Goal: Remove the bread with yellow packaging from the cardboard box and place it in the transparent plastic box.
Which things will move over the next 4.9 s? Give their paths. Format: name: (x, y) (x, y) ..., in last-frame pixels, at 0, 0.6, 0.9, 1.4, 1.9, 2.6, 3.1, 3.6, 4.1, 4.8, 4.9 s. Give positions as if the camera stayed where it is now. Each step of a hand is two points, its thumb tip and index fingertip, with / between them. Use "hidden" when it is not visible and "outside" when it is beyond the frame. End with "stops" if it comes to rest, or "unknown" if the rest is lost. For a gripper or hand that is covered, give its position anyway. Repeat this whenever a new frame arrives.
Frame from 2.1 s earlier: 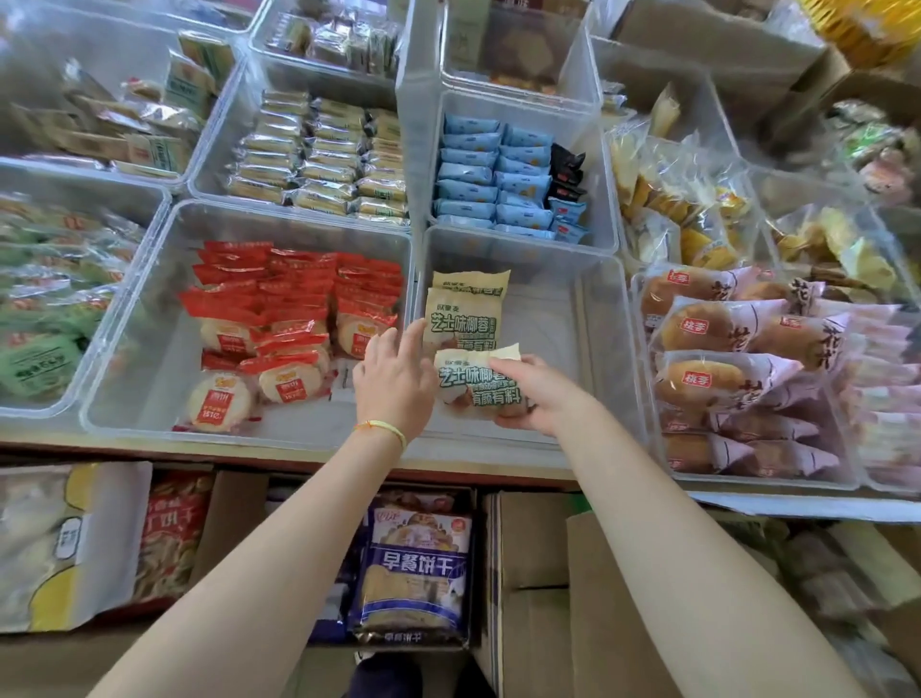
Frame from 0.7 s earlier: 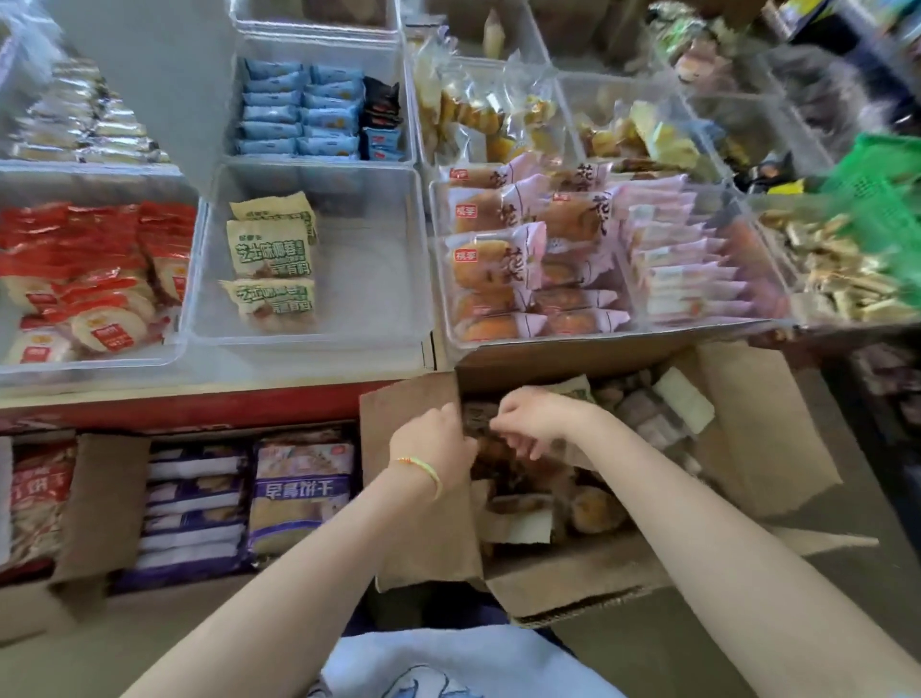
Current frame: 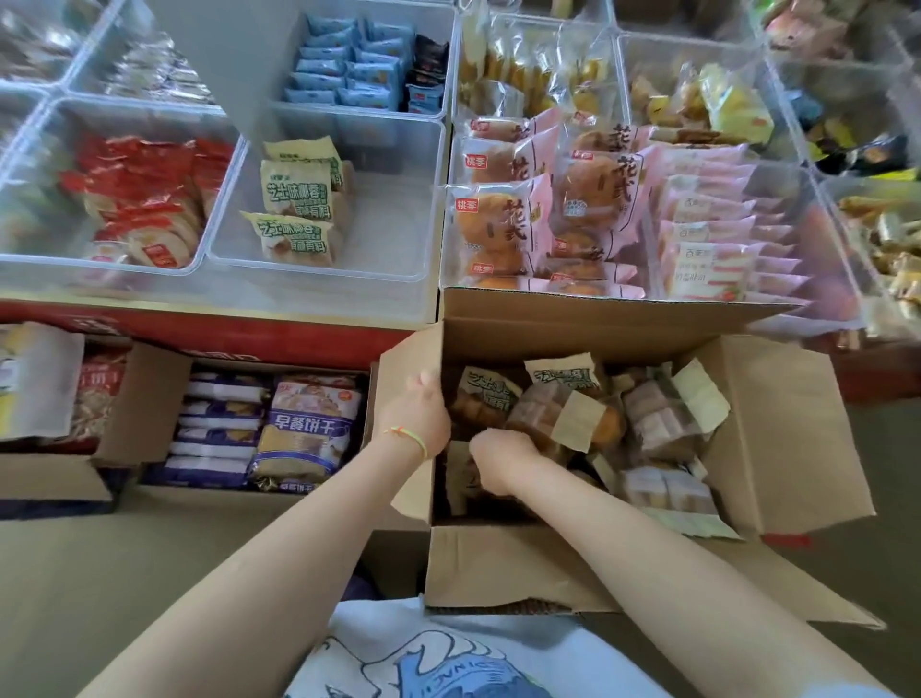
yellow-packaged bread: hidden (438, 342) (299, 292) (266, 214) (311, 247) (303, 268) (288, 258) (277, 257) stops
yellow-packaged bread: hidden hidden hidden hidden hidden hidden hidden hidden (565, 381) (475, 371) (458, 355)
left hand: (436, 405)/(429, 389) (424, 348)/(436, 325) (256, 264)/(293, 262) (194, 168)/(222, 179) (239, 235)/(254, 226) (266, 235)/(254, 191) (255, 238)/(246, 201) (405, 343)/(402, 346) (436, 384)/(434, 365) (473, 377)/(465, 349) (449, 343)/(451, 332)
right hand: (490, 470)/(487, 466) (431, 287)/(450, 294) (292, 238)/(317, 260) (260, 176)/(281, 192) (307, 211)/(343, 235) (281, 272)/(312, 276) (285, 240)/(309, 242) (437, 384)/(451, 408) (584, 383)/(579, 357) (515, 319)/(511, 324) (492, 298)/(488, 306)

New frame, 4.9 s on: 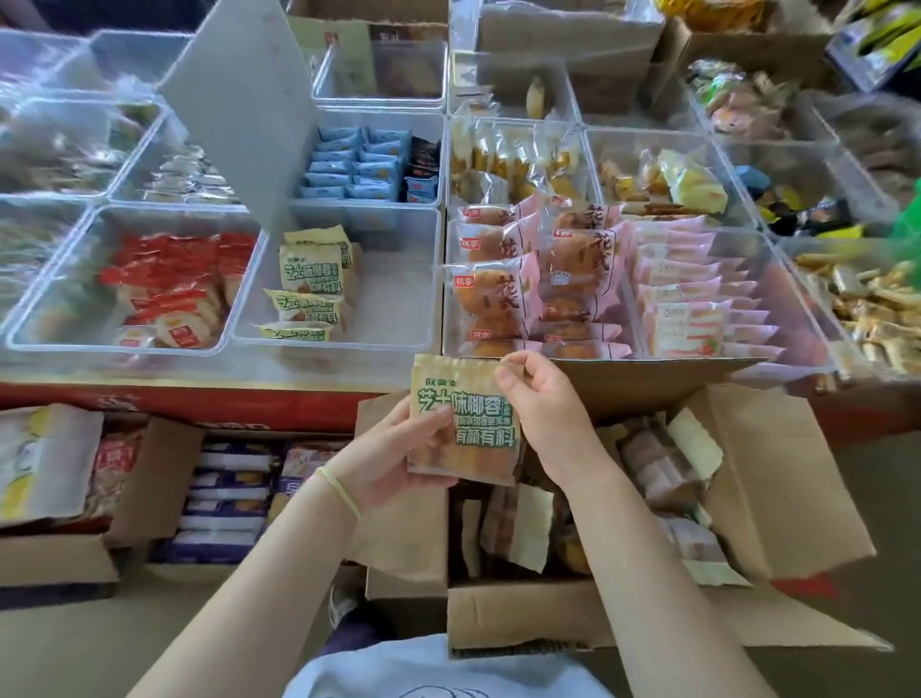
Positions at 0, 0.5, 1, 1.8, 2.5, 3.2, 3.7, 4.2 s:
yellow-packaged bread: (465, 419) (318, 349) (288, 305) (382, 256) stops
yellow-packaged bread: hidden hidden hidden hidden hidden (494, 451) (508, 442) (420, 372)
left hand: (456, 409)/(457, 397) (304, 337)/(320, 334) (271, 257)/(287, 258) (308, 273)/(301, 251) (346, 315)/(346, 319) (450, 456)/(452, 449) (506, 491)/(496, 422) (396, 355)/(407, 358)
right hand: (492, 366)/(489, 374) (350, 311)/(351, 284) (270, 338)/(296, 275) (385, 262)/(379, 237) (329, 386)/(348, 405) (520, 495)/(528, 494) (542, 421)/(530, 424) (453, 358)/(480, 357)

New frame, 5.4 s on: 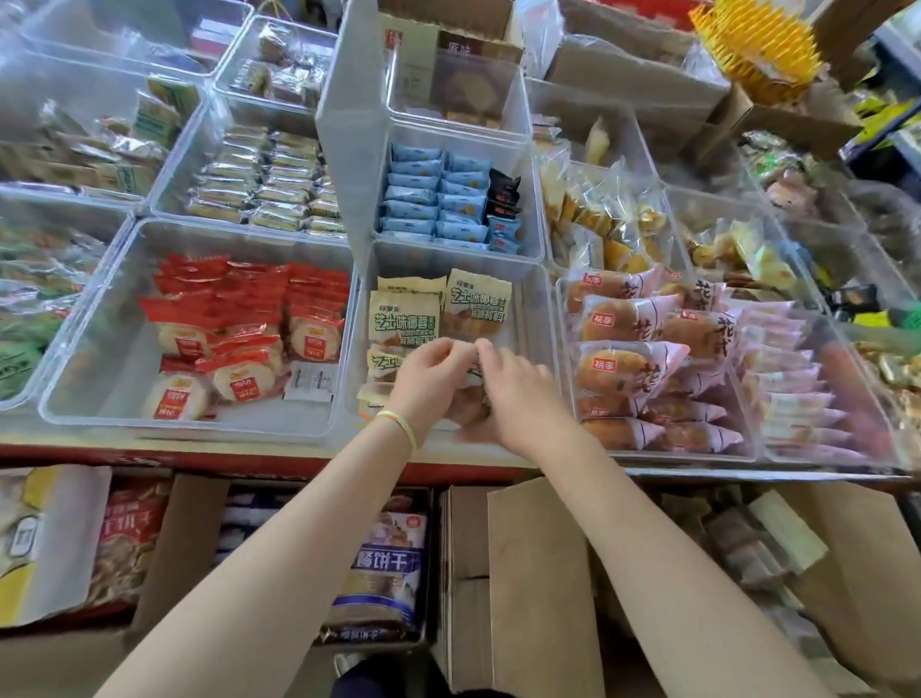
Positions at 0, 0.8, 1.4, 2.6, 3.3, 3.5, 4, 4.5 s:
yellow-packaged bread: (466, 389) (472, 340) (471, 367) stops
yellow-packaged bread: hidden hidden hidden (613, 537) (706, 582) (614, 496) (491, 444) (488, 424)
left hand: (469, 343)/(473, 356) (417, 377)/(408, 351) (457, 443)/(452, 430) (593, 583)/(587, 605) (689, 548)/(713, 553) (587, 492)/(605, 467) (454, 448)/(450, 401) (472, 422)/(464, 401)
right hand: (447, 433)/(475, 346) (480, 344)/(468, 311) (502, 454)/(493, 464) (634, 576)/(617, 579) (828, 520)/(786, 493) (695, 447)/(650, 412) (502, 418)/(493, 409) (510, 383)/(499, 392)

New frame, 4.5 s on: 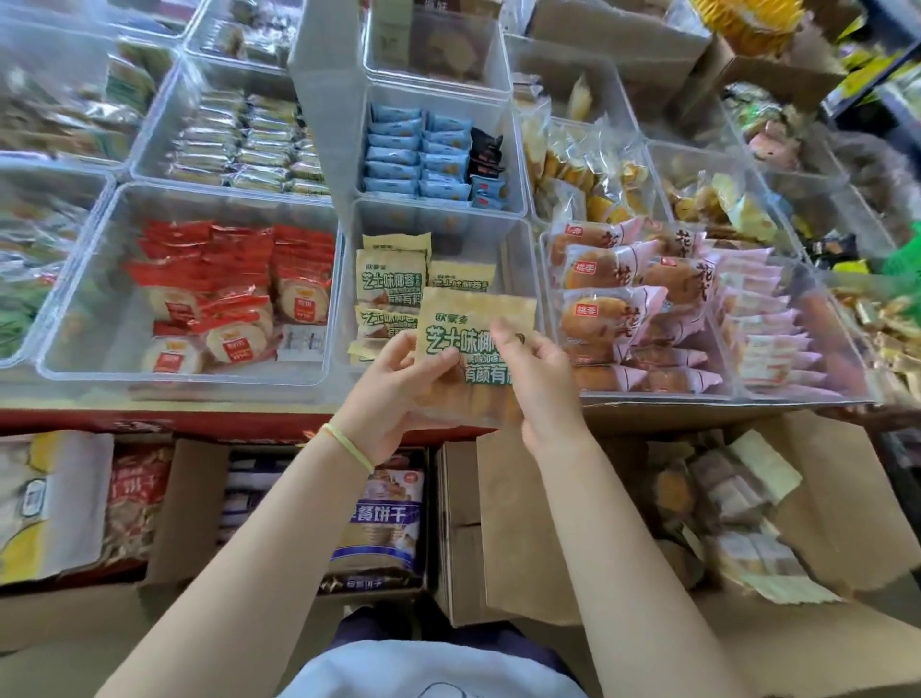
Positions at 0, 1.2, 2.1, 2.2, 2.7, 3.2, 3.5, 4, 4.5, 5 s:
yellow-packaged bread: (459, 322) (459, 322) (459, 318) (454, 305) (473, 288) (462, 307) stops
yellow-packaged bread: (472, 357) (484, 377) (501, 287) (492, 303) (453, 328) (457, 326) (465, 343) stops
yellow-packaged bread: hidden hidden hidden hidden hidden hidden hidden (588, 469) (563, 470) (587, 474)
left hand: (456, 354)/(449, 340) (458, 342)/(467, 351) (462, 298)/(472, 299) (469, 279)/(471, 289) (440, 272)/(450, 273) (430, 344)/(428, 345) (447, 338)/(448, 344) (576, 475)/(569, 476) (571, 482)/(571, 490) (570, 482)/(566, 494)
right hand: (491, 315)/(481, 327) (509, 333)/(546, 288) (489, 320)/(512, 268) (490, 341)/(501, 290) (473, 340)/(449, 309) (466, 343)/(452, 290) (480, 331)/(488, 337) (599, 492)/(601, 488) (580, 464)/(593, 447) (608, 456)/(599, 455)

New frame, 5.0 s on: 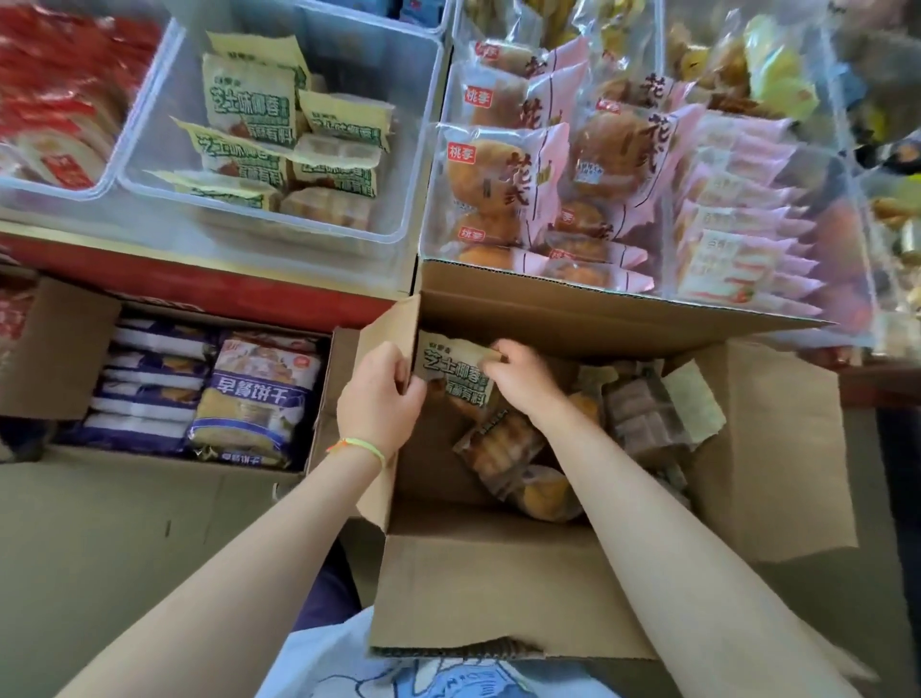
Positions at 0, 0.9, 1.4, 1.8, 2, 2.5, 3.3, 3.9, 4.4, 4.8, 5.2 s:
yellow-packaged bread: (337, 155) (337, 155) (337, 155) (337, 155) (337, 155) (337, 155) (360, 144) (354, 132) (342, 123) (332, 113) (325, 121)
yellow-packaged bread: (328, 203) (328, 203) (328, 203) (336, 203) (339, 199) (337, 188) (359, 162) (353, 154) (338, 149) (318, 159) (333, 171)
yellow-packaged bread: (458, 376) (246, 223) (222, 206) (351, 107) (366, 112) (386, 139) (295, 176) (312, 213) (308, 204) (321, 206) (321, 206)
brown cardboard box: (568, 439) (545, 443) stops
left hand: (414, 375)/(395, 383) (197, 163)/(204, 161) (176, 101)/(207, 123) (289, 184)/(301, 193) (333, 214)/(313, 216) (353, 223)/(345, 218) (313, 135)/(321, 145) (324, 119)/(319, 129) (294, 121)/(292, 123) (298, 151)/(308, 162) (320, 181)/(325, 158)
right hand: (483, 357)/(478, 357) (314, 164)/(331, 174) (184, 212)/(253, 147) (305, 66)/(383, 53) (329, 77)/(399, 62) (355, 98)/(421, 96) (278, 205)/(307, 126) (313, 231)/(313, 170) (294, 201)/(296, 170) (299, 188)/(300, 195) (343, 144)/(350, 117)

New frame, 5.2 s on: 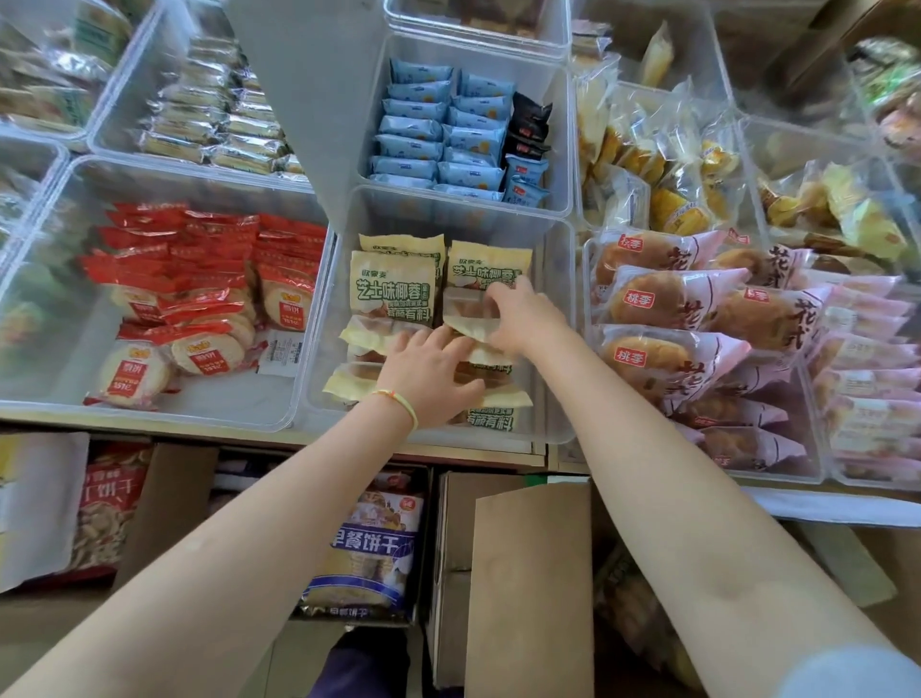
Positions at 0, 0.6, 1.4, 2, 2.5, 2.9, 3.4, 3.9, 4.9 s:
yellow-packaged bread: hidden hidden hidden (624, 589) (624, 589) (617, 591) (599, 569) (634, 568) (445, 254)
brown cardboard box: (691, 604) (691, 604) (691, 604) (691, 604) (725, 621) (720, 607) (717, 597) (711, 604) (711, 604)
left hand: (482, 379)/(471, 344) (474, 381)/(483, 343) (453, 344)/(465, 306) (495, 392)/(490, 414) (602, 576)/(573, 541) (587, 560)/(573, 555) (584, 555)/(567, 551) (655, 582)/(622, 534) (349, 265)/(344, 246)
right hand: (489, 330)/(488, 298) (502, 331)/(495, 316) (472, 306)/(505, 284) (507, 499)/(513, 539) (645, 571)/(649, 563) (620, 610)/(641, 543) (610, 590)/(622, 541) (692, 627)/(671, 517) (470, 253)/(461, 245)

